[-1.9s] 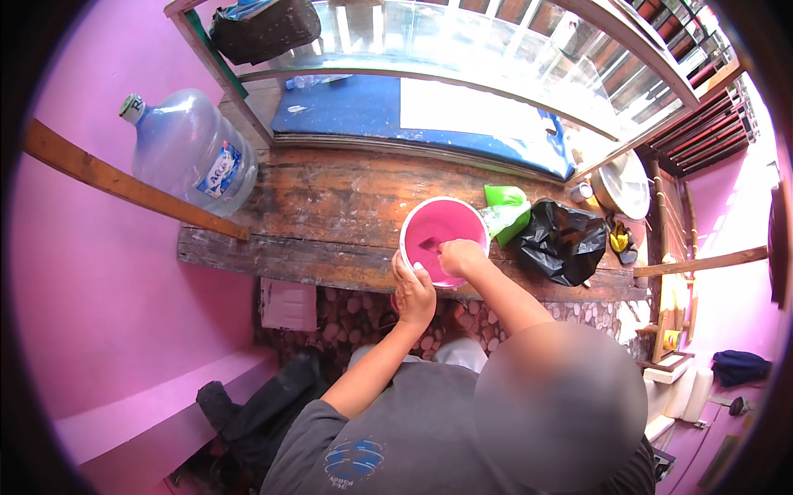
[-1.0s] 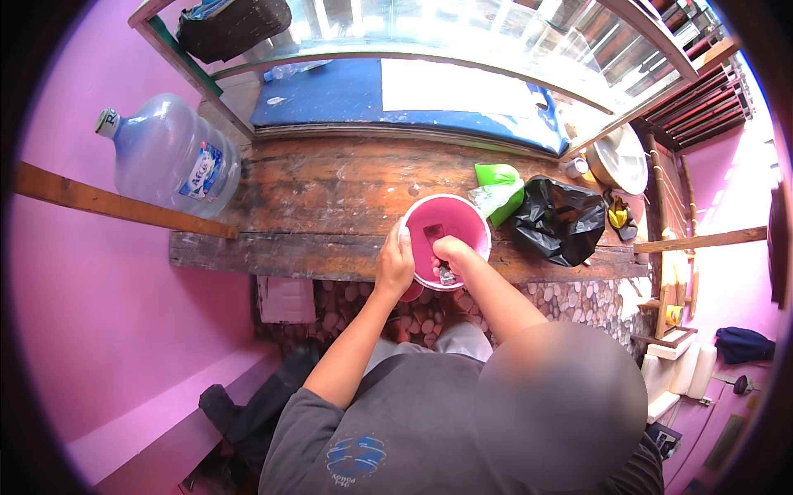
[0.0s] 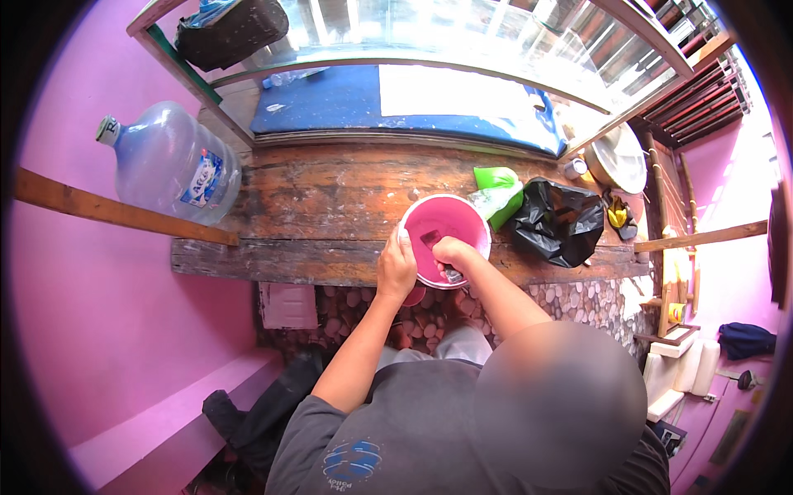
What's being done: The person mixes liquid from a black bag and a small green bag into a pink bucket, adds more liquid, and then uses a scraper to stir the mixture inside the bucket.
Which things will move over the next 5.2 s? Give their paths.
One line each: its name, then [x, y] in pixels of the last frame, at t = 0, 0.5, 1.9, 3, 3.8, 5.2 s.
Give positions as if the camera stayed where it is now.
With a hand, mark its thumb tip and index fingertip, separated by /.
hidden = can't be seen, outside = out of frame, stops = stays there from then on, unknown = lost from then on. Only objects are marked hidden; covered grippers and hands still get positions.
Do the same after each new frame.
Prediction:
paint-stained metal scraper: [435, 243] [433, 248] [434, 229] [436, 242] [437, 232] [415, 238]
left hand: [405, 233]/[401, 224] [401, 233]/[397, 224] [403, 237]/[398, 228] [408, 266]/[395, 255] [408, 234]/[406, 223] [413, 255]/[396, 238]
right hand: [439, 255]/[436, 265] [430, 252]/[429, 260] [424, 248]/[424, 257] [438, 252]/[435, 261] [426, 244]/[419, 248] [420, 256]/[423, 265]

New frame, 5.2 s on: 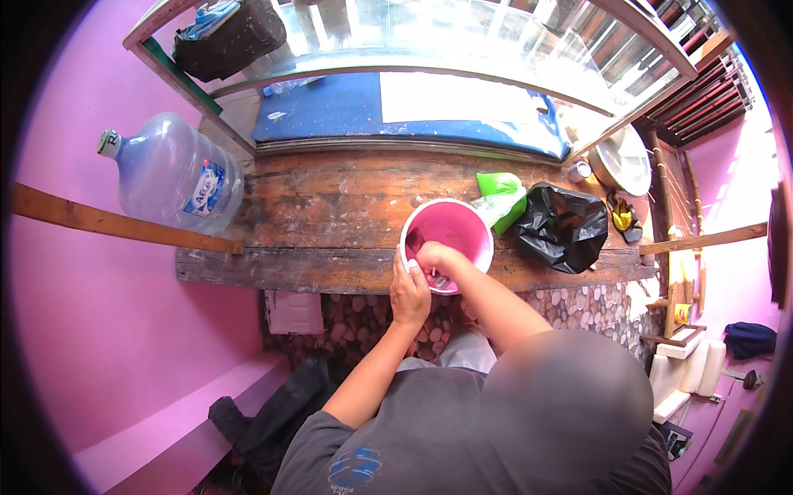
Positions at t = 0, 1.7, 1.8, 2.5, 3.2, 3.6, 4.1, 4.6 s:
white paint bucket with pink inside and blue label: [447, 244] [463, 253] [463, 253] [463, 253] [464, 248] [460, 248] [464, 246] [464, 239]
paint-stained metal scraper: [418, 245] [452, 240] [451, 241] [432, 262] [457, 242] [455, 241] [454, 237] [438, 245]
left hand: [414, 263]/[398, 247] [429, 274]/[412, 261] [426, 268]/[409, 253] [422, 254]/[417, 237] [424, 256]/[415, 240] stops
right hand: [423, 264]/[426, 272] [447, 253]/[441, 259] [446, 254]/[439, 260] [435, 279]/[441, 285] [445, 249]/[438, 251] [447, 252]/[440, 255] [444, 245]/[436, 248] [447, 260]/[451, 267]

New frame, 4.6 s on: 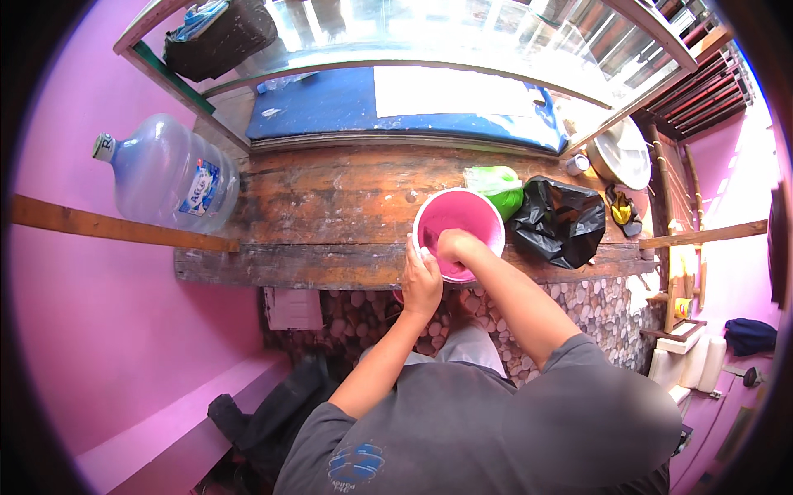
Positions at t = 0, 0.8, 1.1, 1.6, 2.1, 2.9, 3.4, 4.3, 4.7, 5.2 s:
white paint bucket with pink inside and blue label: [458, 234] [413, 329] [444, 392] [437, 395] [417, 360] [453, 324] [463, 313] [461, 310] [453, 311] [453, 311]
pink paint bucket with red label and handle: hidden [418, 307] [418, 307] [418, 307] [418, 307] [402, 279] [402, 279] [415, 286] [416, 295] [408, 297]
paint-stained metal scraper: [432, 240] [427, 302] [441, 380] [436, 396] [424, 356] [469, 314] [493, 304] [470, 299] [469, 293] [487, 285]
left hand: [424, 253]/[407, 237] [364, 275]/[358, 271] [368, 376]/[366, 356] [385, 391]/[379, 378] [364, 377]/[364, 371] [392, 292]/[388, 285] [388, 287]/[386, 284] [401, 301]/[394, 297] [402, 312]/[395, 308] [390, 301]/[386, 296]
right hand: [442, 255]/[446, 262] [441, 327]/[439, 308] [453, 387]/[452, 378] [446, 399]/[444, 390] [427, 370]/[428, 359] [467, 321]/[469, 313] [480, 313]/[483, 309] [469, 311]/[474, 303] [475, 303]/[473, 292] [489, 293]/[491, 287]

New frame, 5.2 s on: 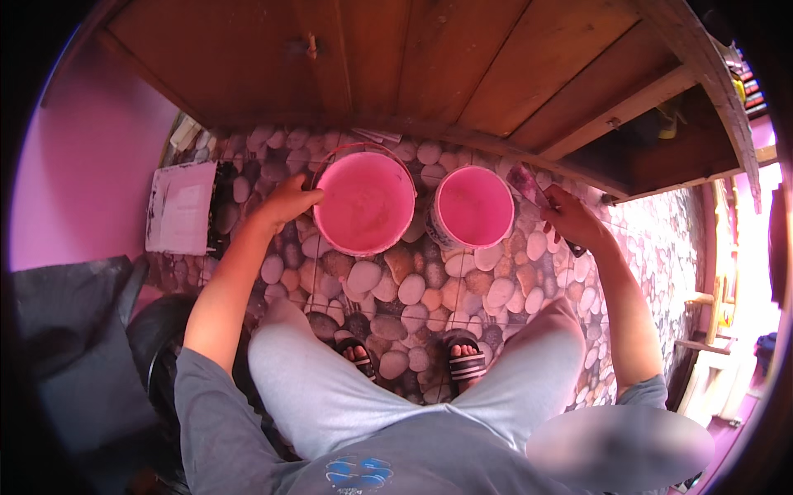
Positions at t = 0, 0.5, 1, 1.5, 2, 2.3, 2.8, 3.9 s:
pink paint bucket with red label and handle: [364, 202] [392, 267] [434, 273] [448, 278] stops
paint-stained metal scraper: [535, 194] [534, 211] [504, 193] [445, 263] [424, 275] [422, 281] [427, 285] [435, 272]
left hand: [320, 195]/[316, 191] [358, 257]/[357, 246] [404, 274]/[399, 258] [425, 259]/[416, 232] [423, 257]/[423, 236] [423, 255]/[423, 234] [424, 257]/[427, 241] [420, 255]/[424, 243]
right hand: [542, 211]/[542, 202] [522, 223]/[528, 227] [513, 219]/[514, 223] [452, 275]/[447, 266] [431, 284]/[432, 277] [428, 285]/[430, 284] [433, 293]/[433, 290] [425, 288]/[423, 291]

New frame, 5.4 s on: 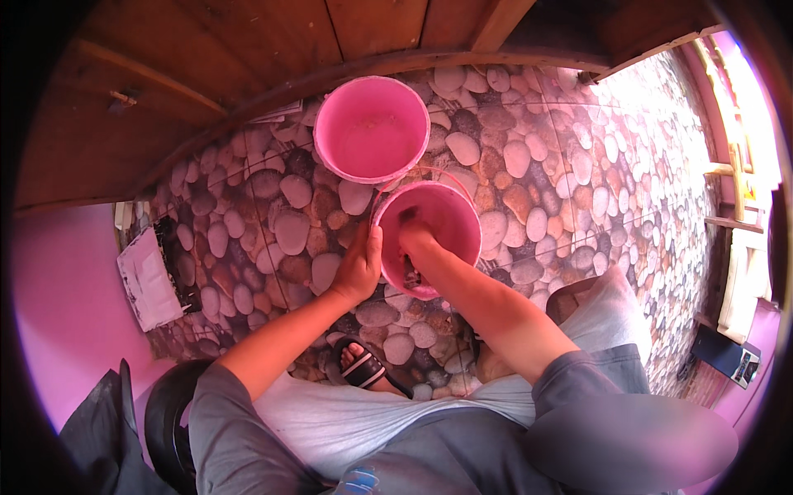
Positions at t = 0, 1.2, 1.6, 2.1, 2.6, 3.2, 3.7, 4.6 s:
pink paint bucket with red label and handle: [426, 239] [424, 234] [425, 234] [425, 241] [429, 241] [430, 240] [440, 269] [432, 287]
paint-stained metal scraper: [408, 223] [395, 243] [408, 249] [408, 233] [424, 255] [422, 253] [422, 277] hidden
left hand: [380, 233]/[383, 214] [376, 234]/[376, 214] [379, 230]/[377, 213] [383, 224]/[385, 209] [386, 225]/[386, 204] [389, 225]/[388, 207] [419, 232]/[415, 222] [435, 245]/[419, 237]
right hand: [407, 234]/[407, 231] [391, 229]/[392, 225] [406, 248]/[407, 237] [423, 252]/[416, 235] [430, 253]/[432, 246] [438, 253]/[432, 253] [426, 274]/[426, 270] [432, 289]/[421, 277]

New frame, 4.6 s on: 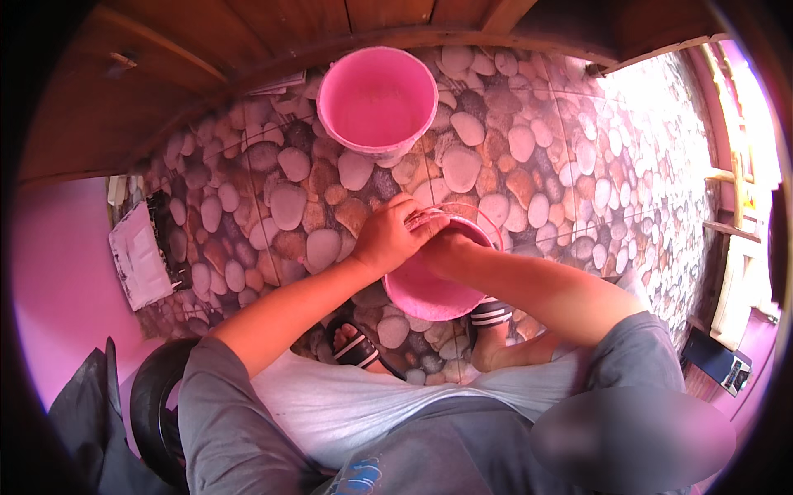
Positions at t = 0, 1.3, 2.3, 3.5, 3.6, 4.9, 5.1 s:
pink paint bucket with red label and handle: [439, 265] [448, 255] [449, 255] [510, 203] [522, 197] [535, 141] [498, 35]
paint-stained metal scraper: hidden [546, 151] [543, 147] [595, 108] [609, 115] [605, 151] [614, 79]
left hand: [445, 221]/[428, 211] [417, 221]/[412, 207] [424, 220]/[415, 209] [468, 171]/[425, 122] [491, 178]/[444, 118] [455, 116]/[449, 126] [394, 52]/[425, 63]
right hand: [435, 269]/[424, 257] [571, 192]/[570, 203] [532, 179]/[543, 164] [588, 199]/[592, 164] [601, 188]/[603, 157] [575, 167]/[582, 164] [559, 112]/[581, 97]

